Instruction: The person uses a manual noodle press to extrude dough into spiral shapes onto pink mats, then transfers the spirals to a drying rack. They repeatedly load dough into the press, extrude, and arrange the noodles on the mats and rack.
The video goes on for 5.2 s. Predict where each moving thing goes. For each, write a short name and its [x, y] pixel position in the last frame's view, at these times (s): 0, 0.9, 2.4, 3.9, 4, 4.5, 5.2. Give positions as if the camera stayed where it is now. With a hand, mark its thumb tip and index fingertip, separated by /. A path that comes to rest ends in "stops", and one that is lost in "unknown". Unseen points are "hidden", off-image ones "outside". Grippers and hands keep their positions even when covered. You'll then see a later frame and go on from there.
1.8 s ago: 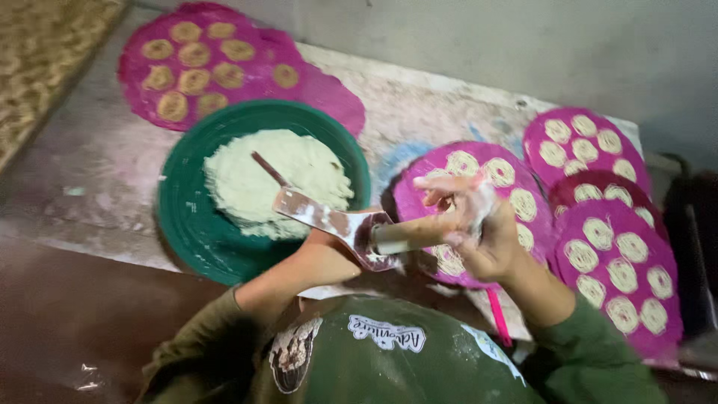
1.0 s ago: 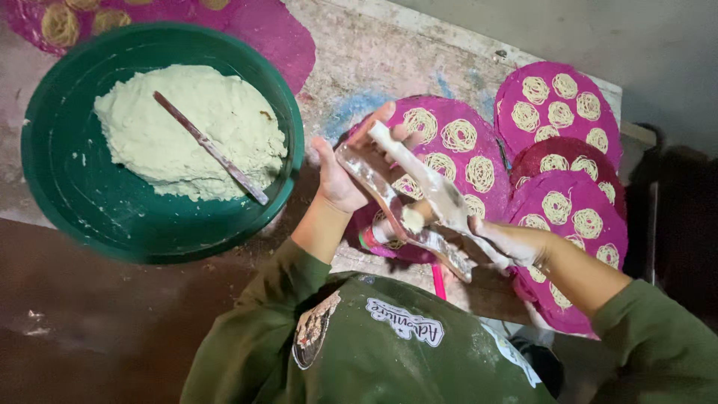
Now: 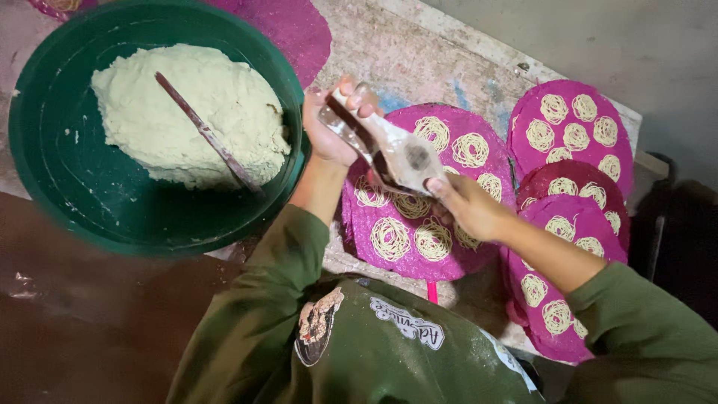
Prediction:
noodle press barrel with wooden handles: [387, 166] [389, 142] [311, 66] stops
wooden noodle press plunger: [411, 157] [416, 144] [297, 78] stops
pink mat with raw white spirals: [426, 191] [426, 191] [419, 190] [520, 232] [555, 257] [549, 279] [554, 299]
left hand: [321, 94]/[343, 99] [344, 134]/[360, 135] [337, 160]/[337, 146] [414, 145]/[413, 130] [458, 172]/[468, 148] [508, 199]/[522, 179] [344, 238]/[350, 215]
right hand: [434, 182]/[437, 206] [436, 171]/[428, 173] [487, 212]/[494, 210] [555, 250]/[573, 234] [595, 286]/[617, 272] [559, 349]/[576, 347] [428, 244]/[427, 228]

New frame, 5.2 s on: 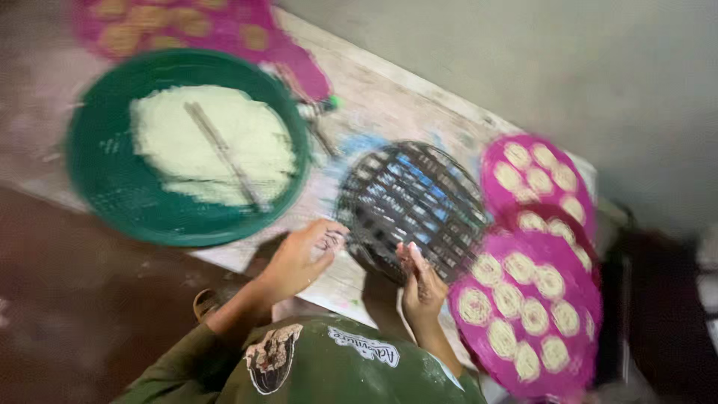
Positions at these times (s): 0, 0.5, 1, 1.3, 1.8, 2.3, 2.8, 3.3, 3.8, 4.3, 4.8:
left hand: [333, 250]/[340, 230] [22, 288]/[23, 274] outside outside outside outside outside outside outside outside outside
right hand: [411, 263]/[409, 246] [95, 194]/[71, 179] outside outside outside outside outside outside outside outside outside

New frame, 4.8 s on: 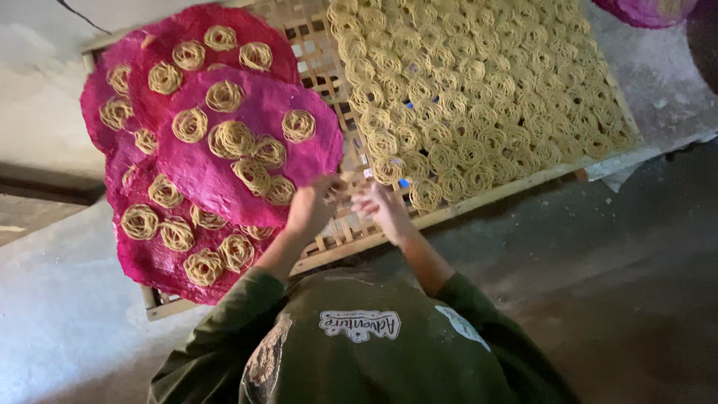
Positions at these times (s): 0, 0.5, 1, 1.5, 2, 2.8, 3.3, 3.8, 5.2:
noodle spiral: [342, 189] [391, 195] [394, 190] [394, 190] [394, 190] [394, 190] hidden hidden hidden
noodle spiral: [251, 175] [246, 171] [268, 186] [291, 201] [397, 229] [406, 209] hidden hidden hidden
noodle spiral: [278, 191] [278, 191] [278, 191] [278, 191] [278, 191] [310, 194] [319, 25] outside outside
noodle spiral: [224, 97] [224, 97] [224, 97] [224, 97] [224, 97] [224, 97] [224, 97] [233, 107] [316, 19]
noodle spiral: [188, 125] [188, 125] [188, 125] [188, 125] [188, 125] [188, 125] [188, 125] [188, 125] [264, 100]
left hand: [347, 187]/[344, 181] [271, 183]/[268, 156] [272, 175]/[261, 150] [290, 201]/[291, 193] [329, 209]/[332, 198] [313, 207]/[315, 188] [241, 110]/[218, 98] [234, 112]/[213, 105] [285, 136]/[263, 120]
right hand: [376, 183]/[358, 187] [394, 190]/[399, 176] [373, 213]/[376, 197] [342, 235]/[340, 220] [394, 224]/[392, 222] [344, 189]/[331, 199] [322, 19]/[319, 10] outside [273, 104]/[276, 120]

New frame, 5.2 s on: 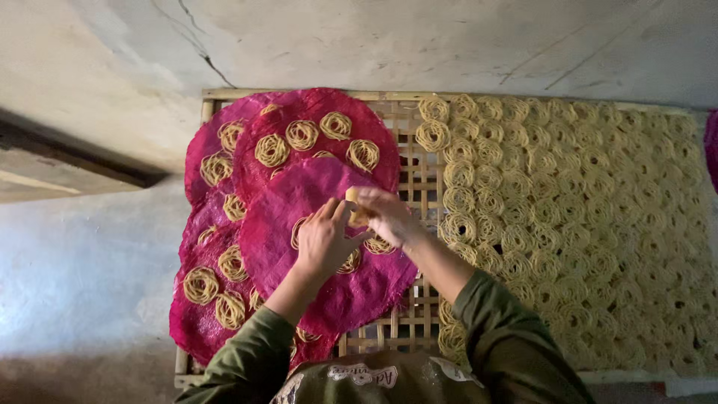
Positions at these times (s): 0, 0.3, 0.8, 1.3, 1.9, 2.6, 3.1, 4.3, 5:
noodle spiral: [359, 208] [409, 174] [421, 166] [433, 161] stops
noodle spiral: [305, 233] [320, 234] [321, 237] [377, 219] [431, 187] stops
noodle spiral: [379, 240] [379, 240] [379, 240] [379, 240] [386, 238] [403, 241] [429, 212] stops
noodle spiral: [347, 259] [347, 259] [347, 259] [347, 259] [347, 259] [347, 259] [344, 253] [429, 242] [429, 242]
noodle spiral: hidden hidden hidden [309, 234] [309, 234] [309, 234] [309, 234] [318, 229] [428, 261]
left hand: [361, 234]/[344, 210] [329, 237]/[313, 210] [321, 234]/[315, 225] [375, 228]/[368, 215] [379, 231]/[381, 214] [390, 252]/[389, 232] [338, 243]/[343, 223] [329, 218]/[323, 215] [284, 233]/[252, 206]
right hand: [360, 199]/[356, 211] [405, 180]/[406, 166] [425, 152]/[426, 151] [383, 207]/[370, 213] [432, 177]/[442, 165] [411, 233]/[404, 233] [432, 202]/[446, 183] [395, 234]/[402, 221] [433, 250]/[442, 241]

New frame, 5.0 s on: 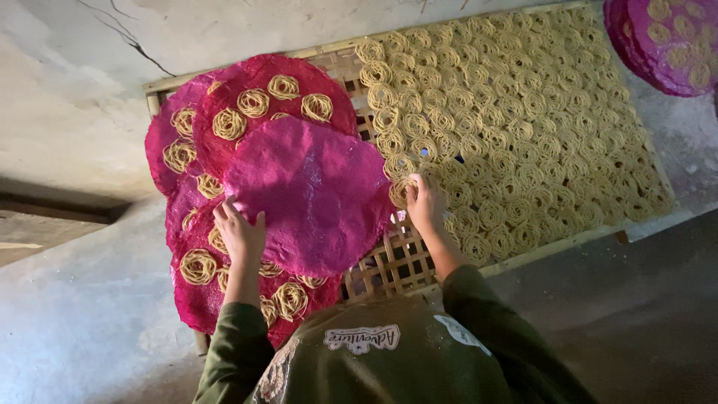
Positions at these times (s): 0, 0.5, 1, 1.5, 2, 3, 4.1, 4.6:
magenta round mat: [309, 195] [305, 193] [292, 191] [493, 162] [511, 175] stops
noodle spiral: hidden hidden hidden [305, 224] [353, 231] [405, 221] [409, 214] [409, 214]
noodle spiral: hidden hidden hidden [307, 190] [307, 190] [309, 192] [412, 238] [412, 235]
noodle spiral: hidden hidden hidden hidden [276, 257] hidden [281, 251] [390, 270]
left hand: [264, 207]/[226, 189] [226, 189]/[226, 190] [268, 222]/[274, 221] [300, 206]/[285, 196] [357, 232]/[352, 227] [306, 182]/[305, 167] [286, 249]/[272, 234] [329, 261]/[323, 247]
right hand: [406, 184]/[411, 172] [332, 213]/[332, 202] [331, 229]/[324, 227] [549, 152]/[551, 153] [408, 220]/[389, 224] [395, 220]/[394, 210] [414, 232]/[421, 215] [387, 271]/[381, 261]

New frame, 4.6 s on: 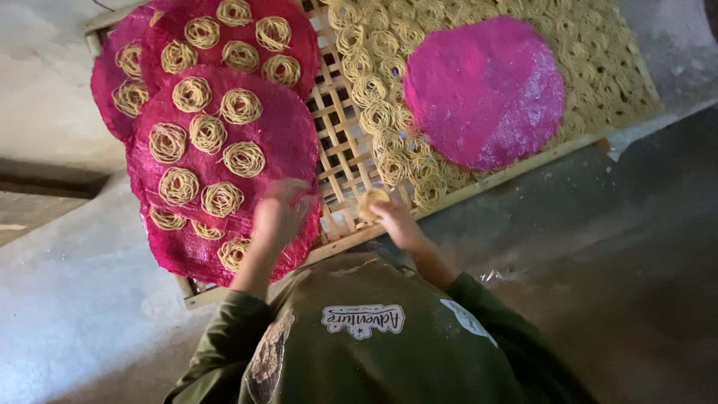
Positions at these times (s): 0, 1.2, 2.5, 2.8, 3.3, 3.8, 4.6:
noodle spiral: [374, 204] [401, 191] hidden hidden hidden hidden hidden
noodle spiral: [221, 199] [384, 213] hidden hidden hidden hidden hidden
noodle spiral: [240, 107] [240, 107] [240, 107] [252, 109] outside outside outside
noodle spiral: [192, 94] [192, 94] [206, 100] [212, 105] [214, 77] [239, 62] [308, 8]
noodle spiral: [167, 143] [167, 143] [167, 143] [167, 143] [167, 143] [167, 143] [186, 137]
left hand: [309, 198]/[302, 185] [332, 222]/[333, 208] [210, 104]/[192, 102] [212, 109]/[195, 105] [219, 75]/[215, 68] [255, 63]/[248, 60] [231, 150]/[216, 142]
right hand: [371, 205]/[364, 197] [386, 213]/[383, 204] [276, 44]/[276, 52] [267, 134]/[257, 126] outside outside/[279, 7] [305, 14]/outside

